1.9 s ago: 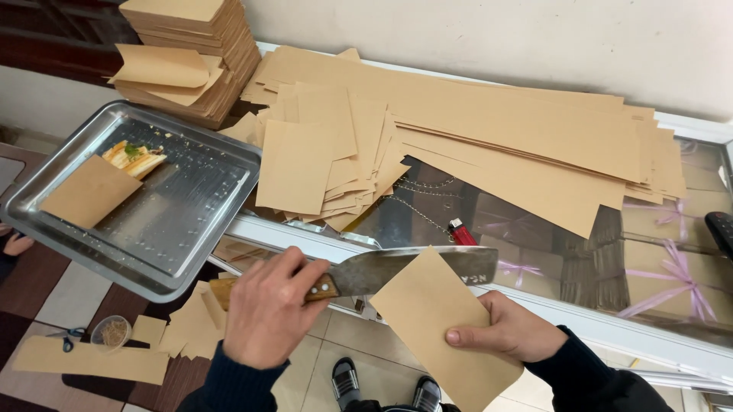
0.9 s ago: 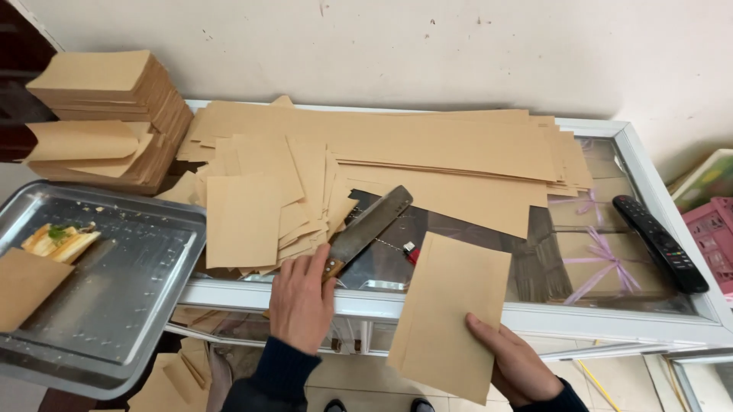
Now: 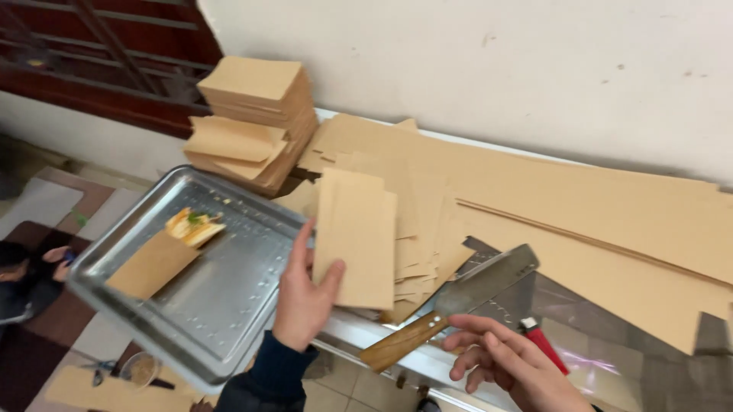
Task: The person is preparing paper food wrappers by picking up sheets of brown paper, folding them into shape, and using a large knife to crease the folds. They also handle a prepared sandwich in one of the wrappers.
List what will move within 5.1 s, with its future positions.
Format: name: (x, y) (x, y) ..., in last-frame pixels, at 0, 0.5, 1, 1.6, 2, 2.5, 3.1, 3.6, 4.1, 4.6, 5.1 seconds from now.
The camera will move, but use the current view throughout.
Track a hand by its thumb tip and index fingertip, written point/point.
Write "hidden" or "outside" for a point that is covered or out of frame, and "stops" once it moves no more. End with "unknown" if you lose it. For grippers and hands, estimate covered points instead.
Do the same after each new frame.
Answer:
large knife with wooden handle: (456, 300) (462, 293) (445, 286) (365, 255) stops
short brown paper sheets: (356, 240) (392, 231) stops
long brown paper strip: (538, 197) (538, 197) (538, 197) (538, 197) (538, 197) (538, 197) (553, 190) (563, 195) (649, 198) (706, 264) outside
red lighter: (544, 346) (541, 344) (520, 348) (464, 313) stops
left hand: (339, 264)/(310, 219) (436, 333)/(417, 280) (416, 338)/(413, 294) (354, 295)/(347, 265) (532, 400)/(533, 363) (531, 345)/(512, 314) (528, 343)/(514, 320) (527, 346)/(514, 322) (525, 348)/(512, 326) (638, 411)/(646, 400) (671, 319)/(667, 329)
right hand: (487, 338)/(450, 324) (520, 352)/(534, 318) (512, 359)/(521, 328) (533, 347)/(552, 317) (710, 338)/(732, 316) (716, 259)/outside (708, 252)/outside outside outside outside unknown

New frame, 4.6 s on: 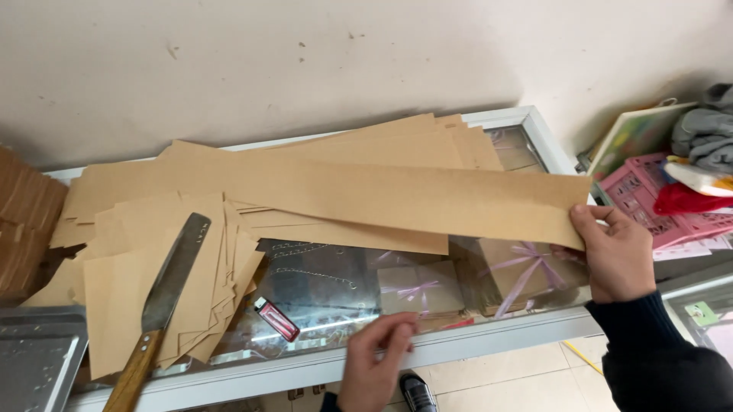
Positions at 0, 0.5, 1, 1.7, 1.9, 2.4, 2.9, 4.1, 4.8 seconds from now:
long brown paper strip: (384, 195) (483, 263) (455, 264) (392, 283) (390, 284) (389, 285) (391, 285) (418, 286) (467, 283)
left hand: (406, 328)/(414, 313) (407, 241)/(415, 248) (258, 229)/(248, 218) (424, 309)/(442, 264) (462, 310)/(441, 264) (460, 302)/(449, 271) (461, 302)/(453, 272) (448, 300)/(431, 265) (364, 307)/(365, 271)

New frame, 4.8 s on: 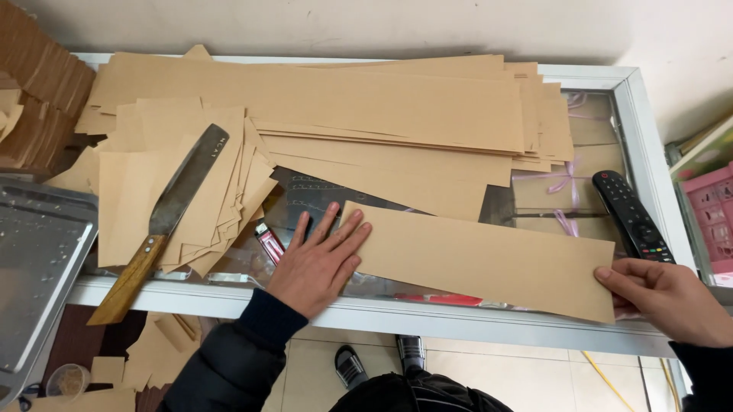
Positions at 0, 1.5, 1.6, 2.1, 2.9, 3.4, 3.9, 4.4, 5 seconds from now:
long brown paper strip: (479, 261) (451, 255) (450, 256) (452, 257) (459, 250) stops
red lighter: (270, 243) (270, 243) (260, 239) (296, 234) (323, 194) (326, 207) (323, 248) (319, 255) (324, 239)
left hand: (359, 260)/(369, 223) (294, 253)/(284, 225) (280, 247)/(261, 226) (295, 252)/(293, 234) (321, 202)/(322, 189) (320, 215)/(323, 208) (318, 256)/(321, 247) (314, 269)/(318, 263) (319, 250)/(322, 244)
right hand: (603, 273)/(594, 285) (339, 263)/(352, 235) (338, 270)/(348, 240) (330, 279)/(336, 246) (339, 280)/(354, 251) (344, 270)/(359, 254) (349, 271)/(351, 249) stops

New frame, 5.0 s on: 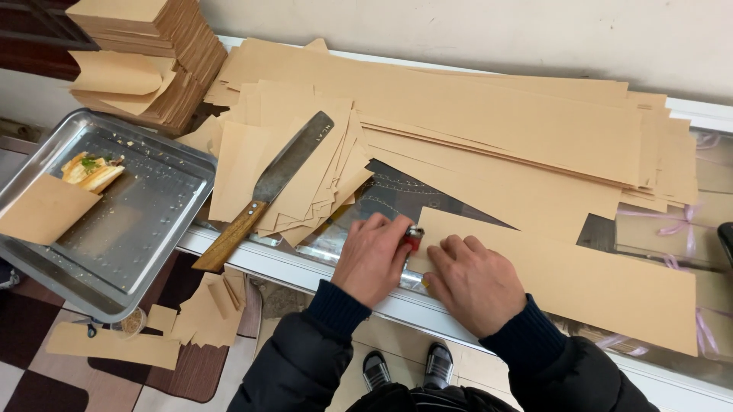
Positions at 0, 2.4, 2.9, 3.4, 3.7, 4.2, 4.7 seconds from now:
long brown paper strip: (555, 283) hidden hidden (429, 339) outside outside outside
red lighter: (411, 238) hidden (366, 218) stops

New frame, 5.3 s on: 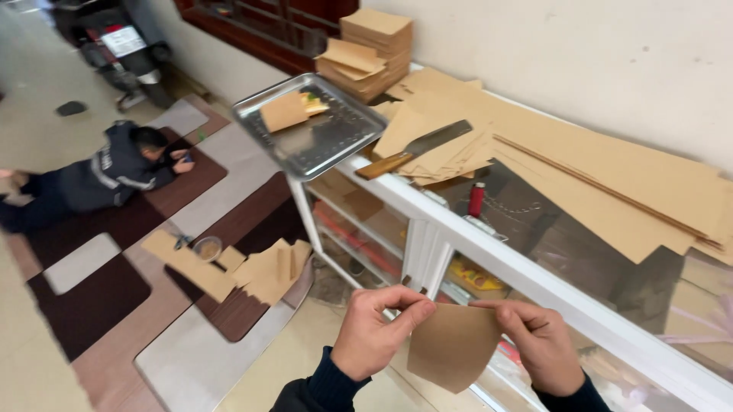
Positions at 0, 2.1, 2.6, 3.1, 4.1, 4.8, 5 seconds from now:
large knife with wooden handle: (418, 148) hidden (383, 159) (343, 163) (346, 165) (377, 179) (391, 180)
long brown paper strip: (454, 343) (595, 313) (508, 249) (475, 227) (476, 233) (446, 223) (441, 226)
right hand: (497, 307)/(473, 308) (587, 321)/(579, 321) (511, 242)/(501, 241) (482, 224)/(472, 227) (481, 227)/(473, 231) (445, 222)/(442, 227) (439, 225)/(436, 233)

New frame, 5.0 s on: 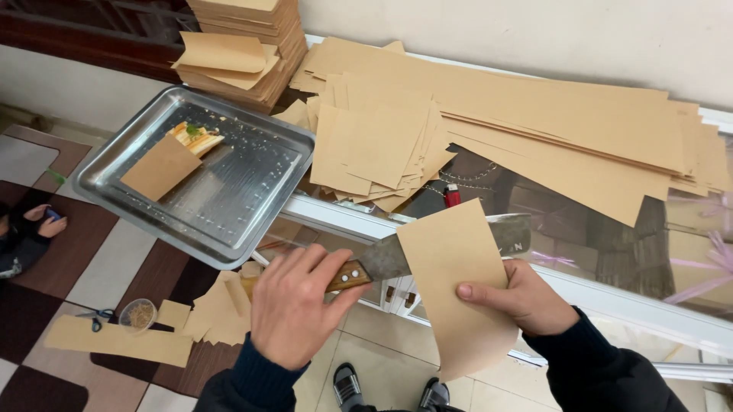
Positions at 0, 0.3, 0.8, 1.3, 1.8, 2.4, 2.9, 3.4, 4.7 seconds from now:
large knife with wooden handle: (384, 260) (382, 258) (393, 259) (384, 265) (354, 268) (354, 273) (374, 271) (397, 271) (395, 280)
long brown paper strip: (458, 284) (463, 288) (465, 287) (473, 284) (491, 283) (495, 289) (485, 293) (463, 297) (459, 306)
left hand: (367, 287)/(345, 259) (358, 288)/(338, 255) (367, 283)/(349, 254) (362, 291)/(343, 261) (334, 300)/(315, 266) (334, 305)/(316, 267) (352, 302)/(334, 264) (382, 294)/(363, 260) (383, 306)/(363, 270)
right hand: (461, 291)/(450, 289) (468, 293)/(456, 291) (470, 292)/(458, 290) (479, 291)/(465, 282) (495, 291)/(483, 290) (501, 299)/(490, 301) (491, 304)/(478, 303) (475, 308)/(465, 313) (472, 322)/(460, 320)

